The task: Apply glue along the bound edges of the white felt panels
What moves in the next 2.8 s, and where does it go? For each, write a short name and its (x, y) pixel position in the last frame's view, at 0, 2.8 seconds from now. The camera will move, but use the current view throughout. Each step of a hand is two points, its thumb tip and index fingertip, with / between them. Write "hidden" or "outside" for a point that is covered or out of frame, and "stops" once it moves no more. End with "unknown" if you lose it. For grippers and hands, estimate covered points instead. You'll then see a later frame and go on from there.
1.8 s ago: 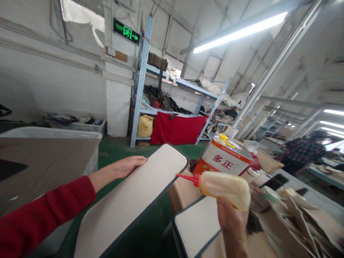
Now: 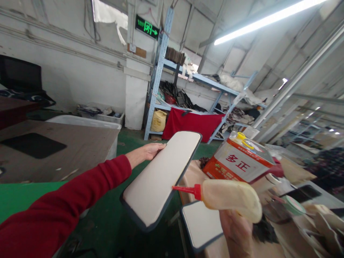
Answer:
glue squeeze bottle with red nozzle: (228, 196) (190, 178)
white felt panel with dark binding: (163, 176) (172, 153)
left hand: (169, 146)/(170, 149) (159, 154)/(164, 150)
right hand: (229, 202)/(241, 182) (195, 183)/(192, 176)

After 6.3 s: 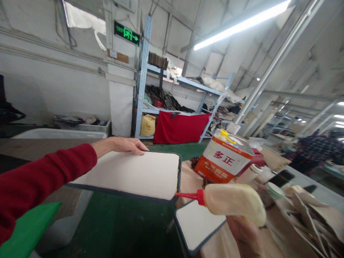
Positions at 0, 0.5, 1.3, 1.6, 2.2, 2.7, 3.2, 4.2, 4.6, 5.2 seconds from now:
glue squeeze bottle with red nozzle: hidden (231, 200) (226, 195) (223, 195) (215, 195) (211, 196) (211, 198) (202, 206) (203, 199) (205, 188)
white felt panel with dark binding: (132, 174) (131, 171) (133, 182) (133, 183) (135, 188) (136, 189) (145, 183) (157, 168) (155, 166) (151, 170)
left hand: (144, 156)/(151, 156) (145, 156)/(151, 159) (148, 160)/(153, 162) (147, 162)/(152, 164) (148, 163)/(152, 165) (150, 163)/(149, 166) (154, 160)/(152, 162) (161, 150)/(159, 152) (159, 148)/(156, 150) (158, 150)/(155, 151)

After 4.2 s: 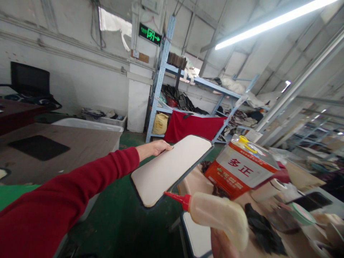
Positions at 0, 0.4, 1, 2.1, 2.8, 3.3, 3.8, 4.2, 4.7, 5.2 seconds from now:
glue squeeze bottle with red nozzle: (216, 214) (218, 207) (222, 196) hidden (204, 199) (229, 202) (258, 205) (287, 209) (281, 219) (246, 207)
white felt panel with dark binding: (171, 168) (169, 165) (166, 168) (161, 165) (156, 173) (145, 177) (154, 181) (157, 190) (166, 203) (162, 196)
left hand: (176, 150)/(174, 151) (175, 148)/(171, 149) (173, 150)/(170, 150) (169, 146)/(165, 147) (169, 146)/(168, 148) (162, 150)/(164, 149) (166, 155)/(169, 154) (170, 162)/(173, 160) (176, 170)/(177, 167) (170, 165)/(171, 163)

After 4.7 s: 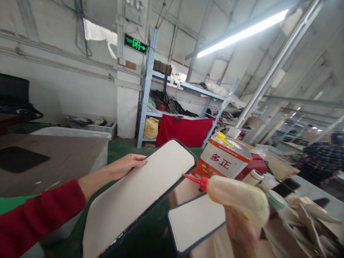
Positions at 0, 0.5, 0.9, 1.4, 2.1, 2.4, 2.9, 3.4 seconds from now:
glue squeeze bottle with red nozzle: (235, 196) (213, 191) (188, 181) (159, 160) (127, 150) (131, 128) (133, 125) (131, 128)
white felt panel with dark binding: (140, 196) (137, 190) (129, 175) (112, 159) (90, 156) (85, 154) (92, 142) (104, 135)
left hand: (150, 164)/(154, 162) (144, 160)/(148, 160) (133, 151)/(135, 151) (114, 139)/(110, 140) (89, 141)/(98, 137) (86, 139)/(97, 135) (90, 127)/(94, 124) (101, 123)/(101, 121)
right hand: (232, 202)/(249, 190) (208, 197)/(221, 182) (182, 189)/(191, 176) (154, 167)/(161, 158) (122, 155)/(135, 147) (127, 132)/(138, 130) (131, 127)/(139, 124) (132, 127)/(134, 123)

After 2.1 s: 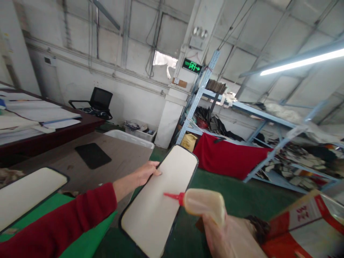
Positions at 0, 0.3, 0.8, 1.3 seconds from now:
glue squeeze bottle with red nozzle: (203, 204) (207, 169) (200, 159) (194, 159)
white felt panel with dark binding: (161, 199) (156, 194) (161, 175) (170, 165)
left hand: (163, 177)/(167, 170) (160, 174)/(166, 166) (162, 156)/(163, 150) (169, 150)/(167, 146)
right hand: (203, 217)/(210, 200) (205, 177)/(213, 173) (202, 164)/(206, 158) (198, 161)/(196, 153)

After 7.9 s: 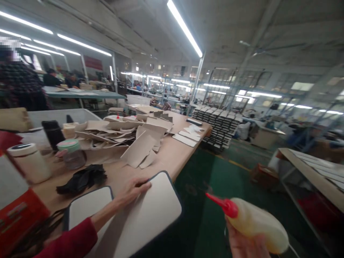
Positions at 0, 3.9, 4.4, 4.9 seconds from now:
glue squeeze bottle with red nozzle: (257, 224) hidden hidden outside
white felt panel with dark binding: (141, 221) (170, 230) (163, 217) (159, 221)
left hand: (148, 183)/(153, 184) (204, 205)/(206, 212) (197, 193)/(197, 199) (195, 182)/(194, 184)

